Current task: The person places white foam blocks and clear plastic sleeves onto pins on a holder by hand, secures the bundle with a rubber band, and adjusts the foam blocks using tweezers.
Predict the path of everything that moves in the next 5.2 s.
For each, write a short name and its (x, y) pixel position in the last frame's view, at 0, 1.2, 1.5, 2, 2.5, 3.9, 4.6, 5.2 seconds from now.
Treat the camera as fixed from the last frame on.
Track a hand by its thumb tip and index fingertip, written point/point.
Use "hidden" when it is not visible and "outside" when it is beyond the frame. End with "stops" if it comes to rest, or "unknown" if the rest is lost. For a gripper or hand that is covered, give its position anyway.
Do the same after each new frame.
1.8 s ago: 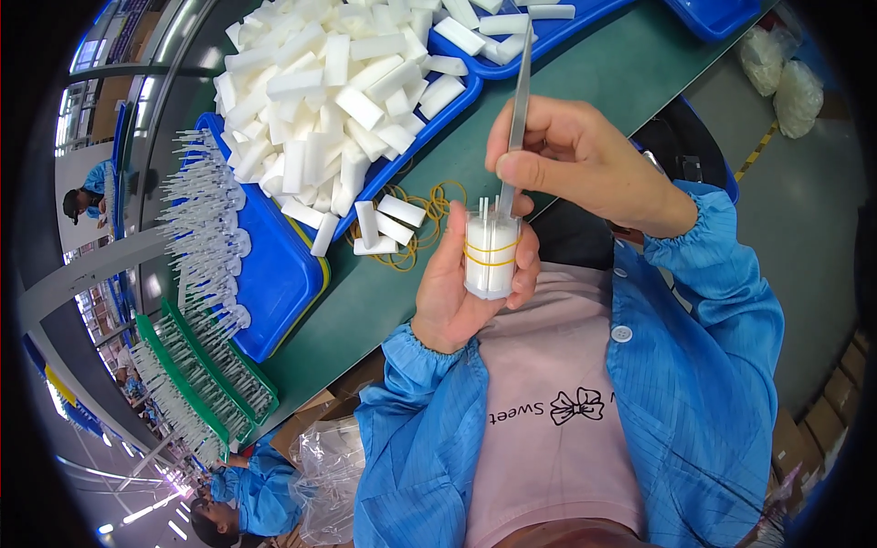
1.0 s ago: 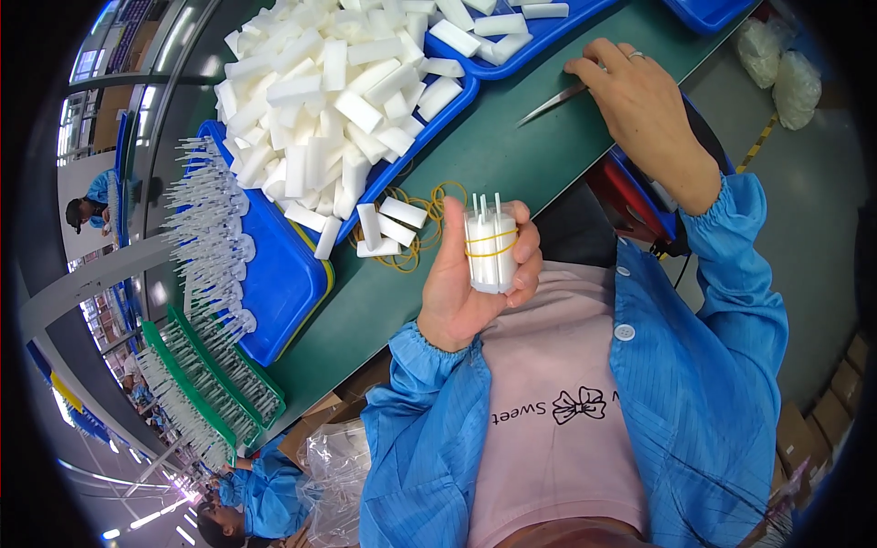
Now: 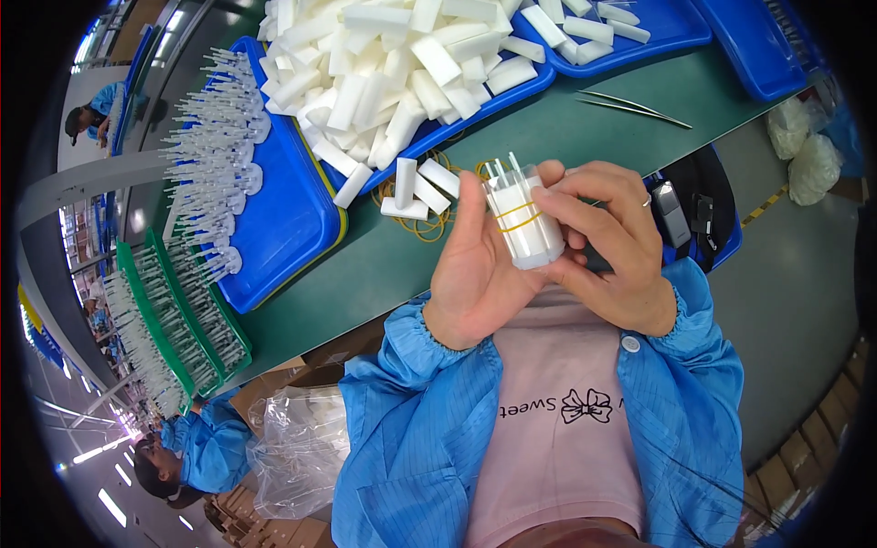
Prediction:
rubber-banded foam bundle: (523, 218) (549, 230) (547, 236) (555, 213) (545, 232) (555, 237) (565, 245) (545, 232)
left hand: (459, 174)/(558, 169) (511, 219)/(579, 198) (563, 267)/(568, 198) (532, 242)/(547, 167) (544, 256)/(559, 176) (549, 305)/(504, 180) (548, 314)/(518, 209) (543, 310)/(489, 162)
right hand: (552, 259)/(547, 201) (565, 244)/(533, 151) (558, 271)/(530, 194) (581, 240)/(566, 138) (564, 279)/(547, 158) (582, 318)/(565, 162) (580, 293)/(575, 190) (562, 294)/(555, 181)

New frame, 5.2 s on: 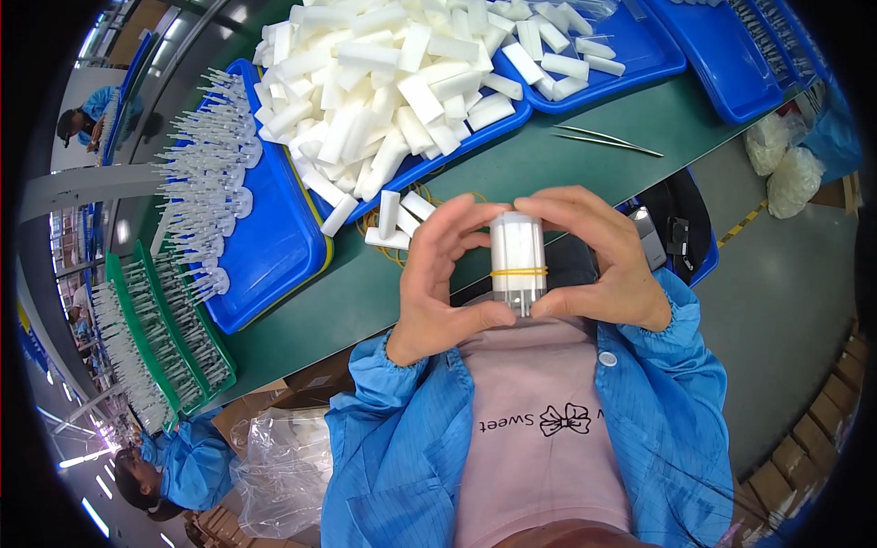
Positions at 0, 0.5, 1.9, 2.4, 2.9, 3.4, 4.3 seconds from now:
rubber-banded foam bundle: (518, 260) (512, 243) (508, 235) (596, 214) outside outside outside
white plastic pin holder: hidden hidden hidden hidden hidden (184, 294) (200, 243)
left hand: (517, 333)/(465, 196) (527, 315)/(474, 189) (529, 280)/(485, 188) (529, 300)/(483, 180) (464, 291)/(465, 241) (395, 291)/(403, 254) (220, 238)/(206, 230)
right hand: (534, 317)/(526, 213) (541, 282)/(511, 195) (543, 239)/(504, 216) (616, 252)/(595, 176) outside outside outside

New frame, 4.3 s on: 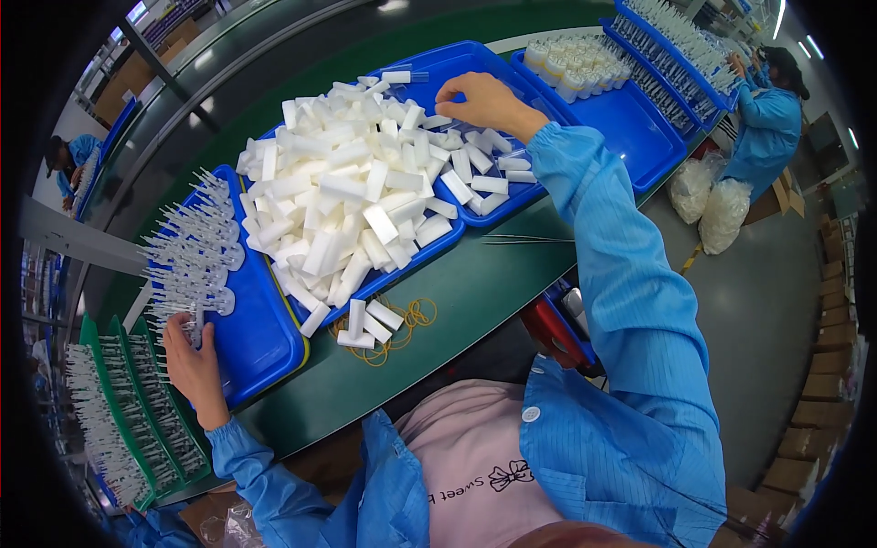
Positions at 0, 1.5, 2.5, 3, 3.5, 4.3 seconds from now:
white plastic pin holder: (185, 329) (441, 363) (350, 367) (295, 348) (322, 340) (400, 353)
white foam block: (356, 318) (356, 318) (356, 318) (397, 302) (437, 286) (441, 298)
white foam block: (375, 327) (375, 327) (375, 327) (373, 317) (404, 294) (404, 294)
white foam block: (356, 340) (356, 340) (357, 342) (358, 343) (413, 317) (413, 317)
left hand: (201, 328)/(188, 319) (443, 400)/(441, 380) (355, 395)/(332, 380) (293, 383)/(276, 364) (317, 373)/(295, 357) (403, 386)/(402, 373)
right hand: (443, 109)/(438, 100) (487, 300)/(482, 295) (422, 344)/(399, 303) (385, 338)/(377, 328) (458, 282)/(435, 268) (460, 280)/(443, 279)

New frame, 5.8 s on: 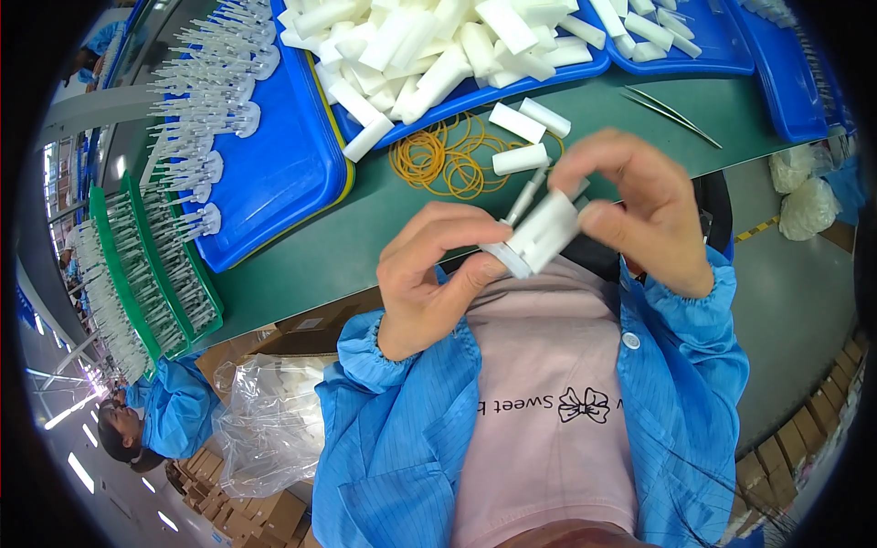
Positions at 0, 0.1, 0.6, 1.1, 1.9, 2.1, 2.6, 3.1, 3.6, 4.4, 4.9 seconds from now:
white plastic pin holder: (534, 233) (511, 211) (506, 203) (526, 231) (539, 237) (538, 254) (528, 239) (488, 204) (474, 193) (518, 234) (521, 204)
white foam block: (545, 118) (545, 118) (564, 121) (569, 168) (560, 230) (549, 249) (543, 237) hidden hidden hidden hidden
white foam block: (517, 123) (517, 123) (517, 123) (517, 123) (517, 123) (517, 123) (517, 123) (515, 125) (517, 136) (559, 147) (543, 190)
left hand: (507, 262)/(497, 224) (489, 248)/(480, 217) (480, 241)/(474, 215) (487, 260)/(486, 245) (509, 264)/(512, 227) (500, 266)/(487, 225) (500, 266)/(486, 237) (457, 237)/(440, 212) (443, 224)/(436, 201) (481, 260)/(487, 241) (488, 270)/(513, 237)
right hand: (581, 208)/(567, 176) (587, 164)/(578, 125) (584, 130)/(586, 112) (591, 162)/(586, 144) (585, 211)/(581, 196) (579, 254)/(585, 234) (568, 234)/(562, 208) (556, 151)/(545, 124) (555, 136)/(543, 108) (583, 109)/(561, 128) (563, 170)/(536, 172)

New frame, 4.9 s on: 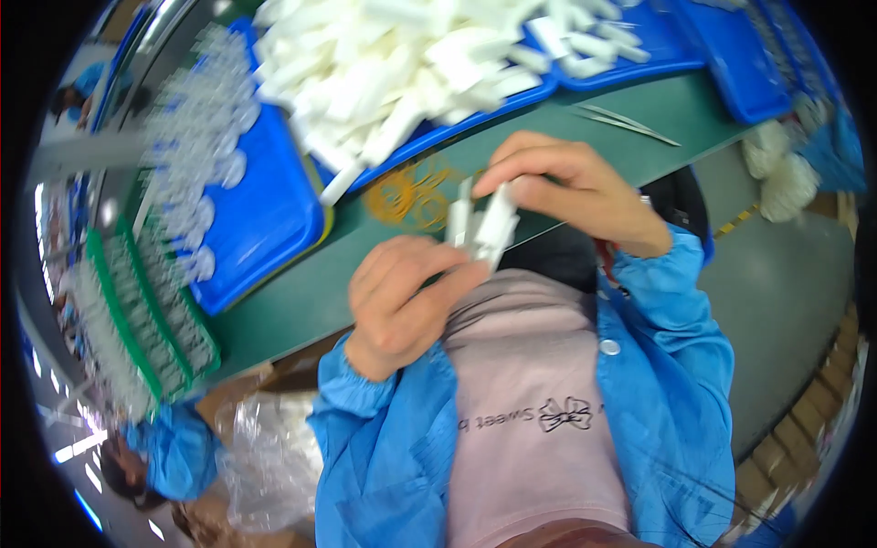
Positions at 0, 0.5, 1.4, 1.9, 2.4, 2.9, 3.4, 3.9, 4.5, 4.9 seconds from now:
white plastic pin holder: (481, 230) (444, 236) (490, 264) (523, 258) (524, 252) (529, 270) (538, 273) (451, 223) (397, 262) (411, 253)
white foam block: (489, 241) (489, 241) (540, 164) (551, 179) (557, 189) (555, 229) (536, 274) hidden hidden hidden
white foam block: hidden hidden hidden hidden hidden hidden hidden hidden (587, 47) (598, 10)
left hand: (458, 293)/(476, 260) (414, 270)/(392, 237) (459, 311)/(467, 311) (500, 313)/(520, 311) (512, 311)/(537, 304) (507, 331)/(528, 331) (519, 333)/(533, 316) (473, 252)/(467, 175) (373, 281)/(428, 205) (421, 288)/(431, 213)
right hand: (513, 194)/(491, 199) (498, 201)/(488, 181) (548, 147)/(528, 152) (563, 150)/(546, 159) (563, 173)/(555, 182) (555, 205)/(560, 199) (545, 281)/(549, 260) (570, 136)/(558, 100) (591, 62)/(589, 38) (597, 20)/outside

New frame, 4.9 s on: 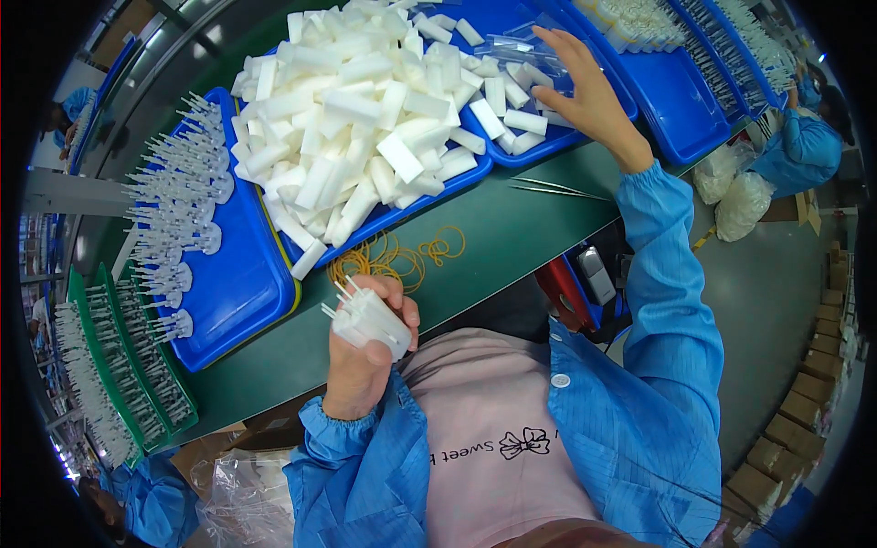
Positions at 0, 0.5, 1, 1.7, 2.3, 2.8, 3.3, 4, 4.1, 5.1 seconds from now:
white plastic pin holder: (370, 323) (373, 312) (390, 315) (398, 314) (395, 320) (394, 300) (394, 294) (435, 313) (438, 317) (419, 316)
white foam block: (539, 78) (540, 67) (558, 29) hidden hidden hidden hidden hidden hidden hidden
clear plastic sleeve: hidden hidden hidden hidden hidden (483, 199) (448, 204) stops
clear plastic sleeve: hidden hidden hidden hidden hidden hidden hidden (498, 292) (501, 294) (469, 312)
left hand: (379, 353)/(387, 286) (340, 318)/(385, 272) (347, 309)/(418, 269) (347, 290)/(418, 266) (346, 295)/(420, 273) (350, 291)/(407, 258) (339, 290)/(401, 257) (449, 352)/(416, 283) (451, 356)/(421, 290) (440, 349)/(413, 299)
right hand: (538, 88)/(538, 36) (530, 75)/(508, 39) (548, 36)/(541, 3) (549, 96)/(542, 79) (545, 90)/(539, 71) (517, 200)/(501, 180) (529, 216)/(533, 197) (484, 311)/(491, 273) (486, 321)/(498, 274) (469, 330)/(496, 283)

